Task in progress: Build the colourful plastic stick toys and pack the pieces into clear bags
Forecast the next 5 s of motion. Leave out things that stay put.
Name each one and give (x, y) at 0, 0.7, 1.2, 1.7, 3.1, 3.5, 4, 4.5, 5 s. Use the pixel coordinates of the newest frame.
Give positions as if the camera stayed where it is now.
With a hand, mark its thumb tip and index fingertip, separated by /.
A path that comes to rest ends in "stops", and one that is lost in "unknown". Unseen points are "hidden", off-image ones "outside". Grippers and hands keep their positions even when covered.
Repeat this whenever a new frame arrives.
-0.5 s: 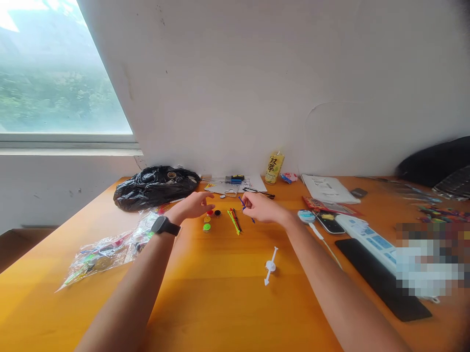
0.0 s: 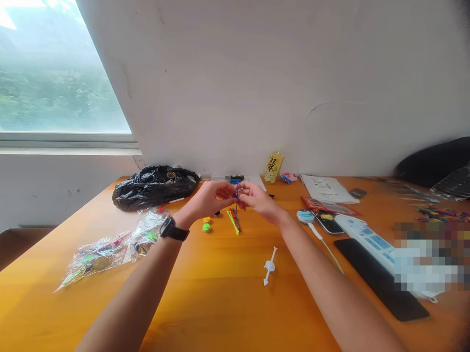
blue plastic stick: (236, 202) (238, 203) (224, 223) stops
blue round plastic cap: (236, 196) hidden hidden (216, 220) stops
white plastic stick: (270, 266) (270, 266) (270, 267) (271, 266) (237, 215) (235, 193) (231, 192) (232, 197) (232, 200)
white round plastic cap: (269, 266) (269, 266) (270, 267) (270, 266) (236, 215) (234, 194) (230, 194) hidden hidden
left hand: (238, 201)/(238, 199) (225, 214)/(223, 210) (217, 229)/(219, 225) (215, 224)/(219, 221) (226, 196)/(231, 198) (240, 200)/(238, 198) (239, 197)/(232, 196) (233, 202)/(231, 203) (229, 207)/(230, 209)
right hand: (236, 197)/(236, 192) (229, 206)/(232, 209) (276, 267)/(262, 249) (271, 264)/(267, 246) (236, 203)/(237, 200) (236, 189)/(239, 186) (230, 198)/(233, 191) (229, 201)/(232, 195) (227, 204)/(231, 202)

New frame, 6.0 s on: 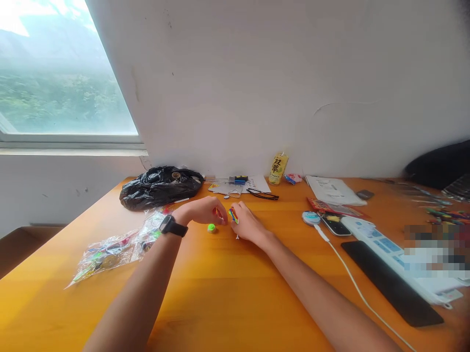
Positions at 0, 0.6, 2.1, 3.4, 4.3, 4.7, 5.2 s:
white plastic stick: (236, 230) (238, 228) (224, 227) (227, 228) (228, 223) (228, 217) (228, 217)
white round plastic cap: hidden (221, 230) (222, 223) (221, 225) (220, 225) (220, 224) (217, 220)
bunch of coloured plastic sticks: (234, 216) (238, 220) (228, 219) (229, 221) (228, 224) (229, 223) (226, 219)
left hand: (222, 223)/(226, 226) (227, 221)/(227, 213) (220, 224)/(225, 210) (221, 237)/(231, 217) (223, 223)/(225, 208) (224, 223)/(221, 203) (222, 219)/(225, 206)
right hand: (234, 222)/(231, 215) (235, 214)/(233, 210) (231, 218)/(228, 214) (233, 215)/(223, 209) (226, 220)/(220, 207) (229, 214)/(226, 204) (221, 222)/(222, 207)

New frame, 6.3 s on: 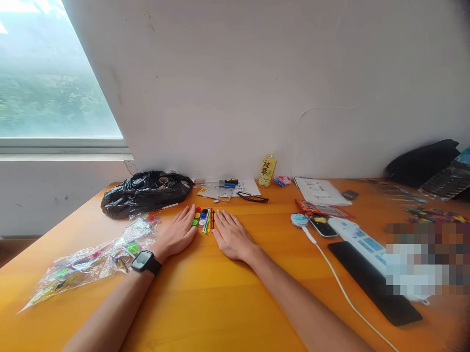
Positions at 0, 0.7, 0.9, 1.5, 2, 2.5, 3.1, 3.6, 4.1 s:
clear bag of toy pieces: (141, 229) (146, 232) (147, 233) (159, 215) (177, 190) (238, 184) (256, 230) (256, 234) (260, 219)
left hand: (195, 225)/(196, 207) (177, 221)/(176, 202) (151, 237)/(155, 219) unknown
right hand: (214, 230)/(215, 214) (213, 227)/(216, 212) (222, 215)/(223, 206) (198, 220)/(202, 204) (190, 224)/(190, 209) (251, 180)/(245, 184) (263, 201)/(265, 205) (265, 227)/(270, 224) (261, 202)/(263, 200)

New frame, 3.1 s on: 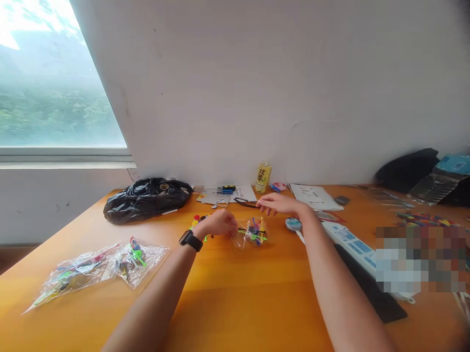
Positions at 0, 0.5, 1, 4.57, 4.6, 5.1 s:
clear bag of toy pieces: (251, 233) (251, 236) (254, 222) hidden hidden hidden
red plastic stick: hidden hidden hidden (246, 194) (244, 192) (230, 190)
red round plastic cap: hidden hidden hidden (247, 194) (245, 192) (227, 189)
left hand: (233, 230)/(236, 234) (239, 240)/(238, 242) (250, 217)/(250, 220) unknown
right hand: (258, 206)/(260, 210) (260, 230)/(265, 228) (255, 207)/(258, 205) (248, 190)/(251, 196) (245, 189)/(249, 195) (227, 190)/(229, 193)

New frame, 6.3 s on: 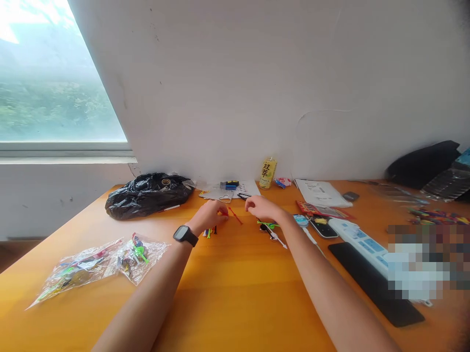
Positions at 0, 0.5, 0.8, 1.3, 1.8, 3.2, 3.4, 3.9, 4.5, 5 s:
black plastic stick: (264, 228) (264, 228) (264, 228) (259, 221) (231, 203) (238, 219) stops
black round plastic cap: (263, 228) (263, 228) (263, 228) (260, 223) (232, 198) (225, 226) (224, 225) (221, 221) stops
green plastic stick: (269, 225) (269, 225) (269, 225) (269, 225) (269, 225) (269, 225) (272, 228) (271, 220) (255, 201) (236, 198)
green round plastic cap: (271, 226) (271, 226) (271, 226) (271, 226) (271, 226) (271, 226) (271, 226) (264, 215) (256, 201) (235, 198)
left hand: (226, 217)/(226, 217) (224, 209)/(225, 209) (225, 208)/(226, 211) (222, 204)/(221, 208) (234, 203)/(233, 200) (225, 229)/(225, 225) (226, 229)/(226, 218) (220, 225)/(221, 222) (234, 207)/(235, 200) (242, 206)/(239, 205)
right hand: (250, 214)/(246, 212) (273, 227)/(269, 222) (273, 225)/(270, 222) (261, 227)/(264, 223) (233, 200)/(232, 199) (273, 225)/(271, 221) (277, 230)/(273, 224) (273, 223)/(272, 220) (258, 202)/(259, 202) (237, 203)/(237, 201)

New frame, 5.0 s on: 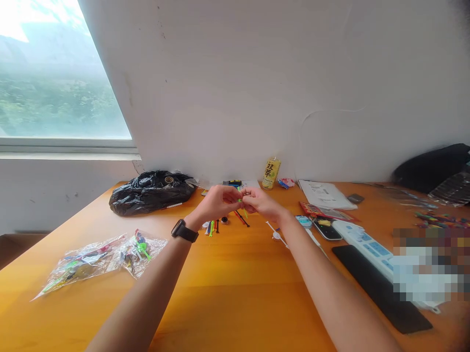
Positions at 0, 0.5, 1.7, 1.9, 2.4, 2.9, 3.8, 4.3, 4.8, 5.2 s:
green plastic stick: (241, 197) (241, 209) (244, 217) stops
green round plastic cap: (239, 197) hidden hidden (224, 226) stops
white plastic stick: (277, 235) hidden hidden (253, 211) (244, 198) (243, 198) (248, 215) stops
white round plastic cap: (276, 236) hidden hidden (251, 211) (243, 197) hidden hidden hidden (231, 212) (231, 212)
yellow plastic stick toy: (281, 214) (281, 214) hidden hidden hidden hidden (278, 214) (279, 212) (277, 198) (276, 186)
left hand: (246, 205)/(243, 204) (245, 233)/(247, 231) (225, 227)/(228, 218) (225, 223)/(228, 215) (247, 199)/(247, 197) (240, 206)/(241, 208) (231, 212)/(232, 211) (232, 213)/(233, 209) (234, 230)/(235, 211) (230, 224)/(232, 208)
right hand: (241, 202)/(241, 200) (243, 215)/(241, 212) unknown

